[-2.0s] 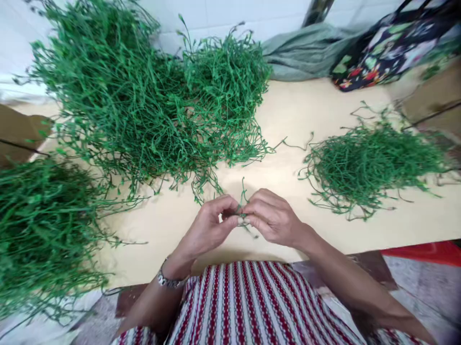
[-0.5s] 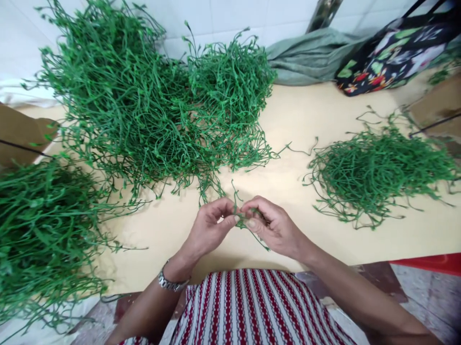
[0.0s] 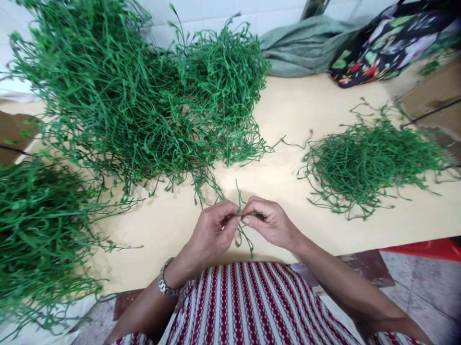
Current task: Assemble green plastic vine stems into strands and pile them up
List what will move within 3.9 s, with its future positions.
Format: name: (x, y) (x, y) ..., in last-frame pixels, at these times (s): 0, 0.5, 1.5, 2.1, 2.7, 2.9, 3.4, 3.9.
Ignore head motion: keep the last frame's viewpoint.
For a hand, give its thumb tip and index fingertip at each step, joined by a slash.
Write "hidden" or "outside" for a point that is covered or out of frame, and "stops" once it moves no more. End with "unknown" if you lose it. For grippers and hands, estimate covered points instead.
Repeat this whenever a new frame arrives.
green plastic vine sprig: (241, 220) (242, 234) (229, 244) (240, 215) (240, 221) (246, 230) (243, 220) (232, 206)
left hand: (236, 219)/(238, 226) (236, 236)/(231, 246) (241, 241)/(231, 247) (237, 219)/(238, 217) (241, 230)/(245, 240) (248, 239)/(262, 252) (245, 233)/(244, 240) (247, 215)/(239, 222)
right hand: (241, 219)/(242, 221) (254, 235)/(258, 246) (264, 252)/(271, 255) (242, 223)/(239, 221) (245, 232)/(245, 236) (252, 238)/(246, 243) (263, 230)/(260, 235) (250, 221)/(244, 213)

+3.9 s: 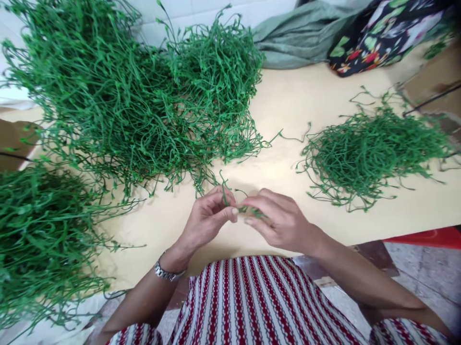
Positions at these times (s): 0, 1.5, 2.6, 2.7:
green plastic vine sprig: (229, 203) (242, 223) (236, 207) (237, 206)
left hand: (244, 212)/(237, 218) (241, 231)/(237, 231) (239, 212)/(236, 217) (237, 211)/(235, 216)
right hand: (247, 217)/(242, 209) (247, 230)/(245, 232) (245, 221)/(242, 209) (240, 227)/(241, 214)

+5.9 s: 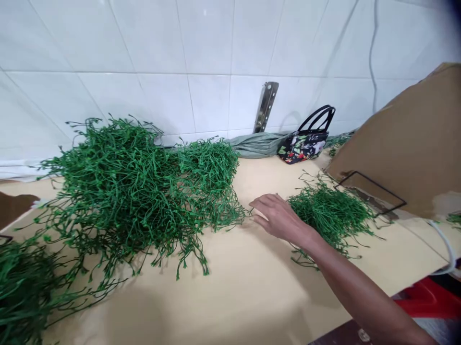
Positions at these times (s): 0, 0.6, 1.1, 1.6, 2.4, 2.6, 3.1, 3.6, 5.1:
branched green plastic vine sprig: hidden (233, 244) (274, 282) (264, 257) (236, 252) (234, 246) (242, 252) (259, 270) (254, 278)
small tangled clump of green stems: hidden (229, 255) (238, 258) outside stops
right hand: (254, 214)/(250, 207) (247, 253)/(245, 251) (297, 291)/(289, 283) (273, 260)/(277, 262) (262, 274)/(253, 271) (283, 293)/(276, 289) (268, 271)/(263, 263) (265, 275)/(259, 280) (252, 286)/(245, 263)

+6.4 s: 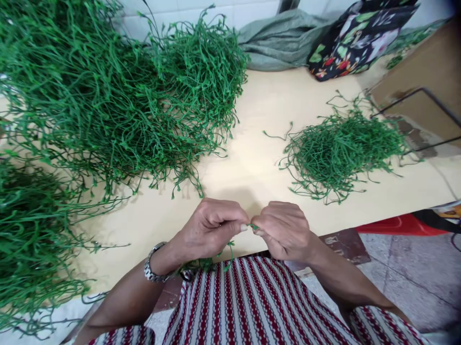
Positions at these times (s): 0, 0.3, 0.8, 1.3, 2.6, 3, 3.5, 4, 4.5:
branched green plastic vine sprig: (245, 228) (248, 229) (249, 224) hidden (240, 232) (234, 210) (231, 224) (228, 221) (226, 207)
left hand: (248, 224)/(251, 237) (250, 225)/(256, 237) (240, 222)/(250, 223) (234, 221)/(239, 226) (228, 224)/(228, 232) (236, 208)/(236, 213) (242, 210)/(239, 215) (228, 199)/(227, 198) (228, 196)/(230, 191)
right hand: (259, 225)/(255, 234) (262, 229)/(257, 236) (250, 225)/(262, 234) (262, 220)/(266, 228) (241, 230)/(254, 236) (248, 197)/(244, 206) (236, 219)/(243, 225) (258, 210)/(253, 218) (228, 206)/(231, 204)

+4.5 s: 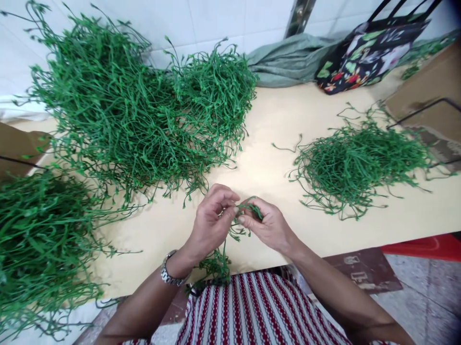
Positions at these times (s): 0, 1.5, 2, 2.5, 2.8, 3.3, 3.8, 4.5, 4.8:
branched green plastic vine sprig: (236, 218) (235, 224) (240, 225) (220, 212) (224, 214) (235, 212) (237, 204) (241, 205) (241, 203)
left hand: (237, 208)/(240, 203) (243, 208)/(245, 204) (241, 205)/(243, 209) (219, 189)/(215, 191) (220, 196)/(219, 199) (243, 194)/(242, 189) (243, 190)/(243, 187) (239, 202)/(235, 205) (236, 202)/(235, 207)
right hand: (238, 218)/(241, 216) (237, 215)/(237, 207) (238, 217)/(240, 223) (391, 148)/(376, 150) (352, 133)/(357, 123) (325, 157)/(313, 152) (239, 201)/(238, 196) (238, 210)/(234, 189) (239, 205)/(239, 203)

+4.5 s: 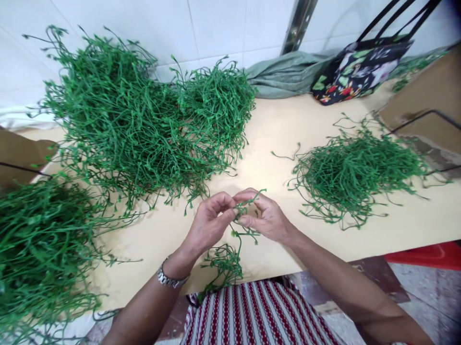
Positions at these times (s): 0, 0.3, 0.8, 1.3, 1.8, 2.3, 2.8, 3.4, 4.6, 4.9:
branched green plastic vine sprig: (242, 213) (243, 211) (243, 218) (246, 251) (251, 272) (250, 272) (244, 242) (237, 224) (234, 235) (236, 206)
left hand: (240, 209)/(236, 212) (237, 210)/(237, 215) (244, 220)/(237, 228) (242, 253)/(230, 264) (247, 276)/(242, 285) (249, 278)/(241, 284) (233, 241)/(232, 252) (228, 226)/(235, 231) (235, 237)/(230, 245) (240, 209)/(235, 217)
right hand: (239, 218)/(235, 197) (240, 213)/(241, 211) (245, 218)/(243, 222) (248, 247)/(257, 258) (252, 271)/(254, 275) (255, 270)/(254, 275) (254, 241)/(261, 249) (245, 224)/(241, 231) (256, 228)/(258, 237) (240, 214)/(234, 199)

